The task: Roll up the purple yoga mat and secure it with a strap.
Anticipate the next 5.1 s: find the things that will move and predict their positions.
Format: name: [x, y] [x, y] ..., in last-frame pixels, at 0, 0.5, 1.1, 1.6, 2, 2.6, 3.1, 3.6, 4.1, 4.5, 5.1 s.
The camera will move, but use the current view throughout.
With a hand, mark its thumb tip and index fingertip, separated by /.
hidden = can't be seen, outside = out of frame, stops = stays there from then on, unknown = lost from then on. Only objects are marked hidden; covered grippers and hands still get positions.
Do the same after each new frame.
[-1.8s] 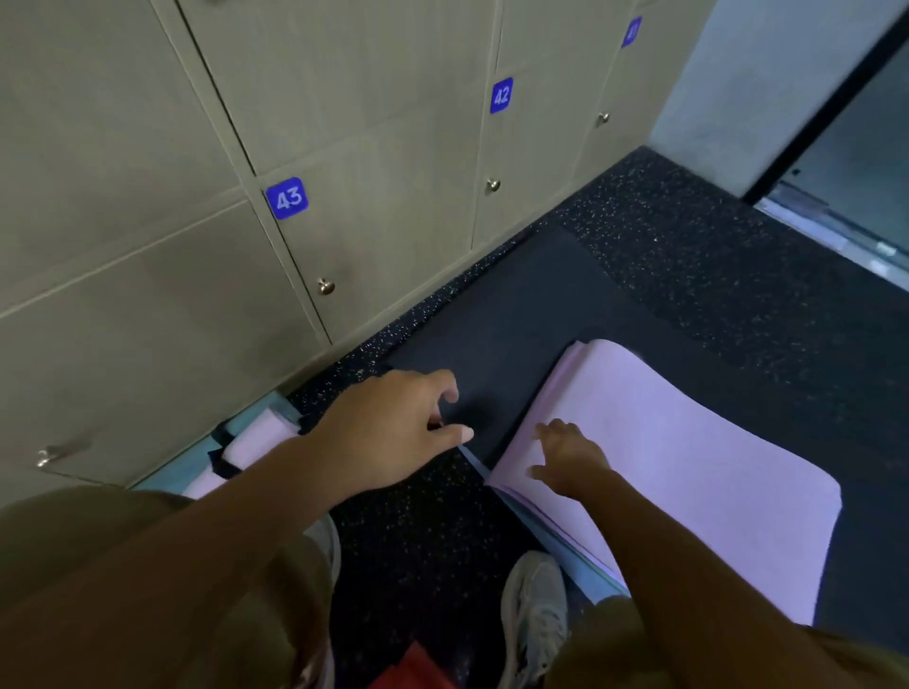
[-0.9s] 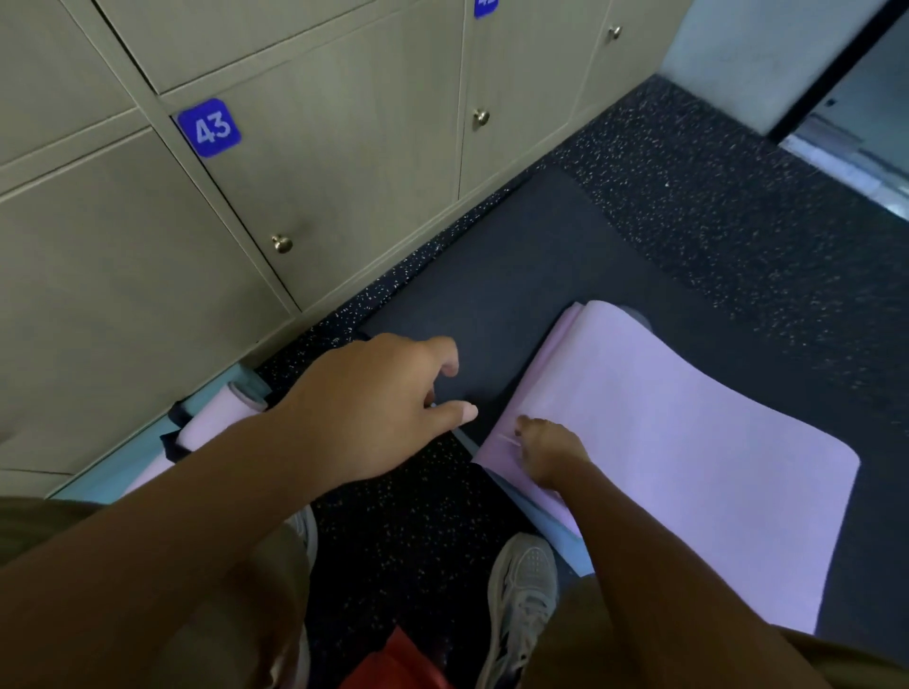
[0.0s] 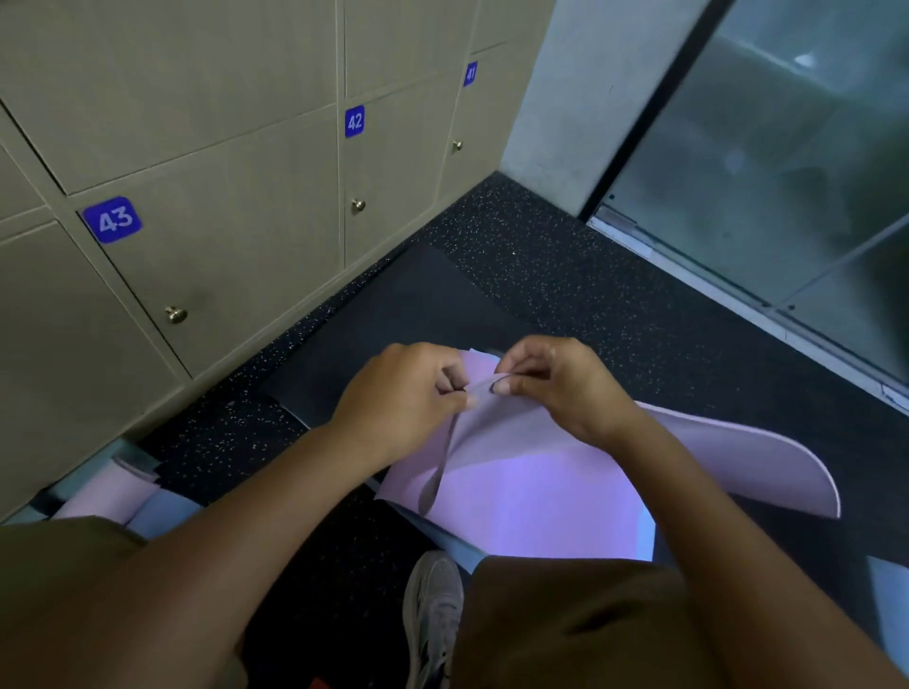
light purple yoga mat: [668, 440] [590, 337] [393, 396] [400, 474] hidden hidden hidden hidden hidden hidden hidden
left hand: [478, 402]/[464, 395] [438, 330]/[440, 336] [338, 287]/[306, 249] [351, 356]/[348, 349] [178, 418]/[185, 414] unknown
right hand: [499, 392]/[505, 384] [443, 395]/[475, 368] [432, 384]/[471, 393] [442, 393]/[478, 383] [491, 444]/[516, 450] unknown

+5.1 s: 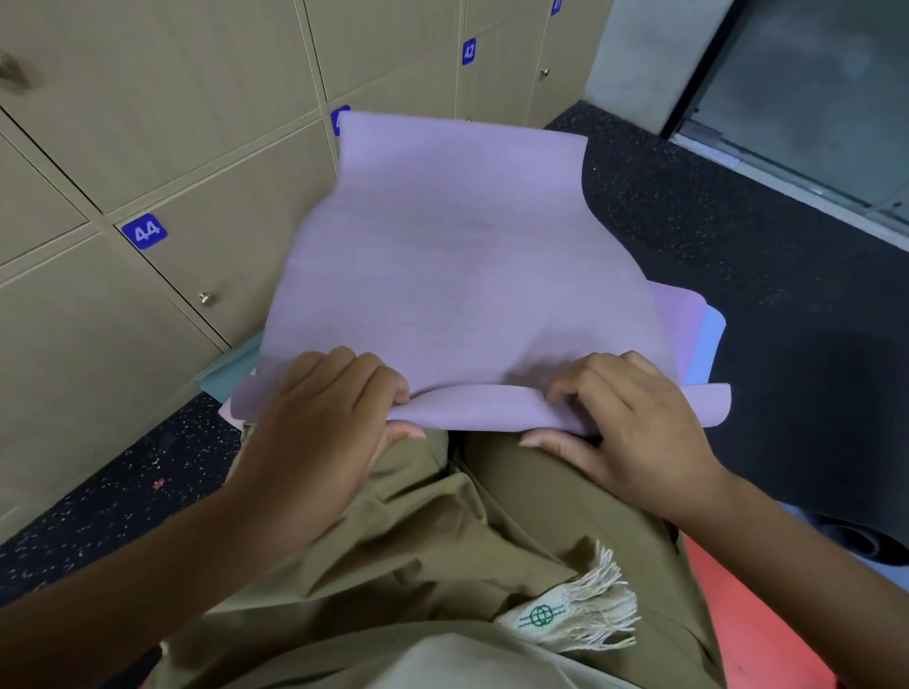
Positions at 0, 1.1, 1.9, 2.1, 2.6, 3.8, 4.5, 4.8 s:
light purple yoga mat: [462, 291] [467, 255] [468, 240] [469, 225] [468, 216] [482, 192] stops
left hand: [421, 415]/[387, 398] [421, 328]/[404, 339] [427, 304]/[407, 325] [424, 284]/[407, 303] [440, 326]/[418, 280] [443, 248]/[439, 245] [452, 251]/[439, 228] [459, 237]/[441, 213]
right hand: [525, 423]/[564, 392] [526, 339]/[559, 343] [526, 341]/[571, 327] [526, 311]/[558, 309] [526, 276]/[552, 282] [533, 241]/[551, 262] [528, 261]/[547, 235] [526, 246]/[540, 225]

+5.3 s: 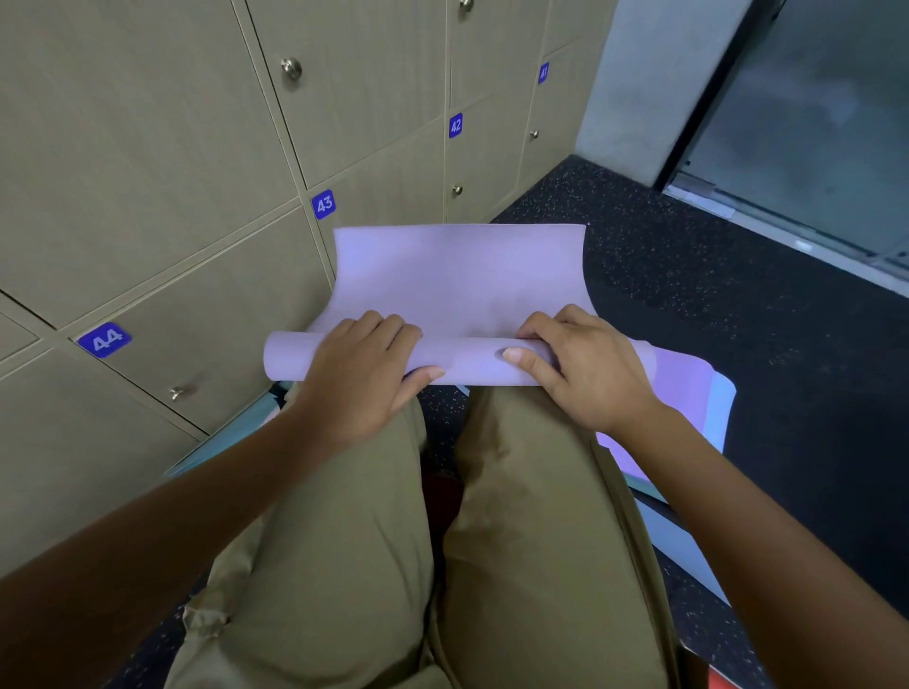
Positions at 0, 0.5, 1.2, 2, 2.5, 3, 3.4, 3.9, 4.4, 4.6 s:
light purple yoga mat: [462, 320] [459, 331] [439, 509] [433, 546] [440, 523] [439, 509] [442, 487] [450, 473] [450, 451] [448, 439]
left hand: [431, 357]/[402, 338] [443, 359]/[408, 334] [413, 679]/[393, 551] [408, 677]/[419, 607] [426, 656]/[429, 553] [415, 576]/[417, 525] [421, 600]/[413, 501] [430, 556]/[415, 460] [412, 506]/[414, 453] [413, 505]/[412, 440]
right hand: [514, 345]/[528, 344] [532, 340]/[567, 343] [548, 591]/[573, 528] [526, 650]/[544, 598] [533, 604]/[554, 566] [522, 576]/[532, 527] [519, 512]/[525, 502] [520, 559]/[544, 468] [506, 488]/[522, 430] [508, 458]/[517, 421]

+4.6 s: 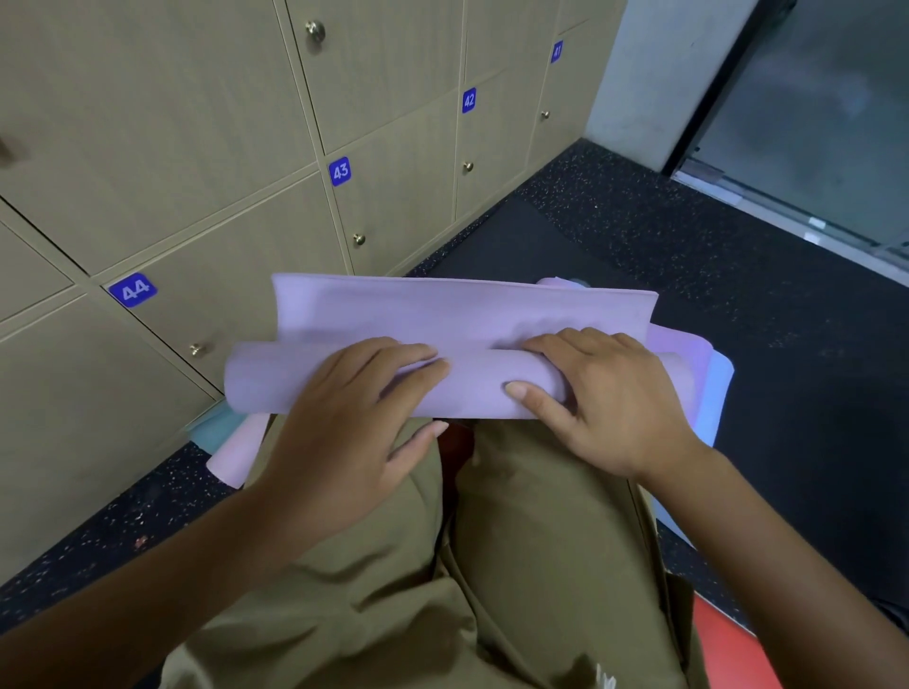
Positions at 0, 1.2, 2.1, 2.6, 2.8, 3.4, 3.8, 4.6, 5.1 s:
light purple yoga mat: [466, 362] [463, 322] [457, 388] [459, 377] [459, 374] [473, 358] [464, 277] [505, 255] [479, 312]
left hand: [433, 417]/[433, 362] [458, 359]/[438, 284] [454, 437]/[444, 366] [478, 418]/[477, 332] [498, 425]/[496, 338] [509, 407]/[470, 333] [503, 324]/[478, 255] [535, 297]/[510, 217] [523, 348]/[487, 262]
right hand: [520, 377]/[528, 353] [546, 289]/[562, 305] [561, 369]/[586, 347] [557, 337]/[575, 364] [551, 328]/[574, 365] [607, 321]/[616, 325] [641, 256]/[659, 222] [555, 83]/[559, 17] [471, 165]/[465, 109]

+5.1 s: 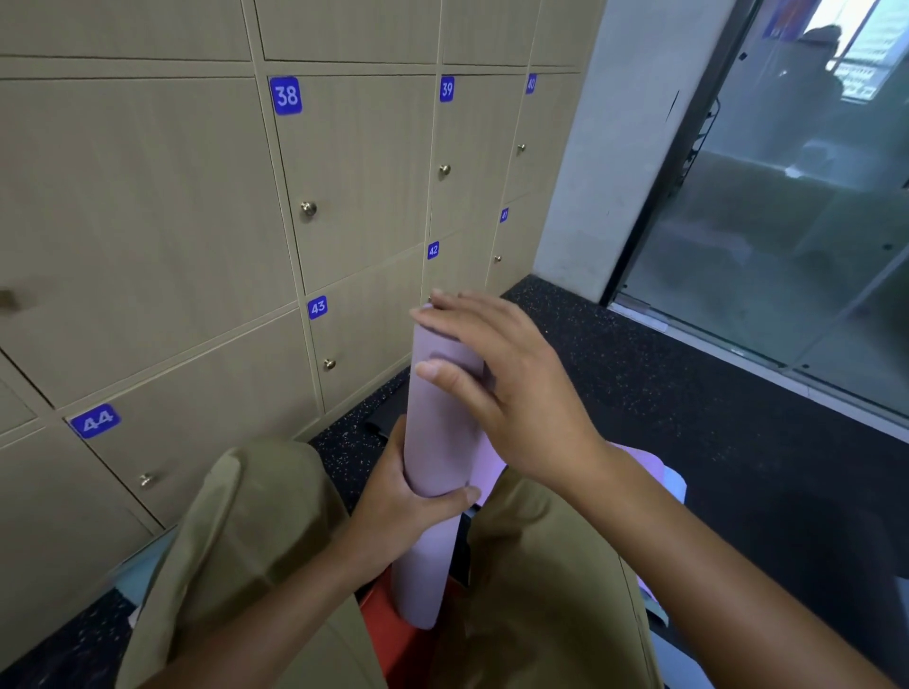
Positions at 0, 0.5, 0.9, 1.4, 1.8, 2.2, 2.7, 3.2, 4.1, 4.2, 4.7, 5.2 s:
light purple yoga mat: [438, 462] [437, 467] [454, 462] [506, 450] [536, 474] [537, 498] [566, 502] [561, 501] [544, 497] [540, 496] [531, 491] [519, 487]
black loop strap: hidden hidden hidden hidden hidden outside outside outside outside outside [772, 583] [740, 551]
left hand: [477, 490]/[446, 410] [497, 424]/[459, 359] [501, 431]/[476, 361] [568, 431]/[538, 372] [690, 514]/[659, 435] [713, 636]/[682, 536] [721, 658]/[690, 562] [712, 644]/[680, 549] [706, 633]/[670, 538] [707, 629]/[668, 537] [704, 620]/[660, 522] [697, 612]/[655, 517]
right hand: [429, 357]/[426, 311] [439, 375]/[431, 324] [481, 395]/[457, 338] [563, 403]/[577, 295] [708, 505]/[722, 409] [764, 663]/[769, 564] outside outside outside outside/[796, 657] [731, 590]/[721, 540] [686, 560]/[701, 523]

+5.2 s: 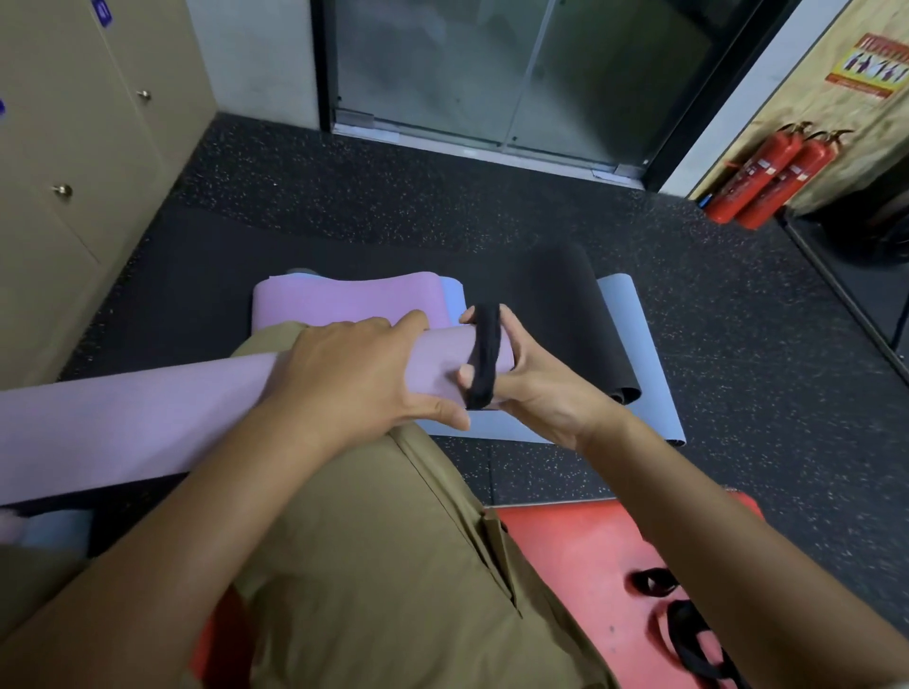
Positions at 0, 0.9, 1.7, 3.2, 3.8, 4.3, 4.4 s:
light purple yoga mat: [241, 409] [234, 407] [250, 387] [209, 367] outside outside outside
black loop strap: [484, 355] [451, 318] [403, 296] [260, 220] outside outside outside
left hand: [474, 422]/[417, 349] [378, 415]/[346, 340] [351, 389]/[317, 329] [269, 299]/[241, 299] [60, 203]/outside outside outside
right hand: [451, 379]/[456, 331] [452, 348]/[429, 305] [417, 304]/[415, 228] [262, 199]/[323, 114] [107, 80]/[193, 33] [49, 250]/[44, 243] [56, 281]/[45, 277]

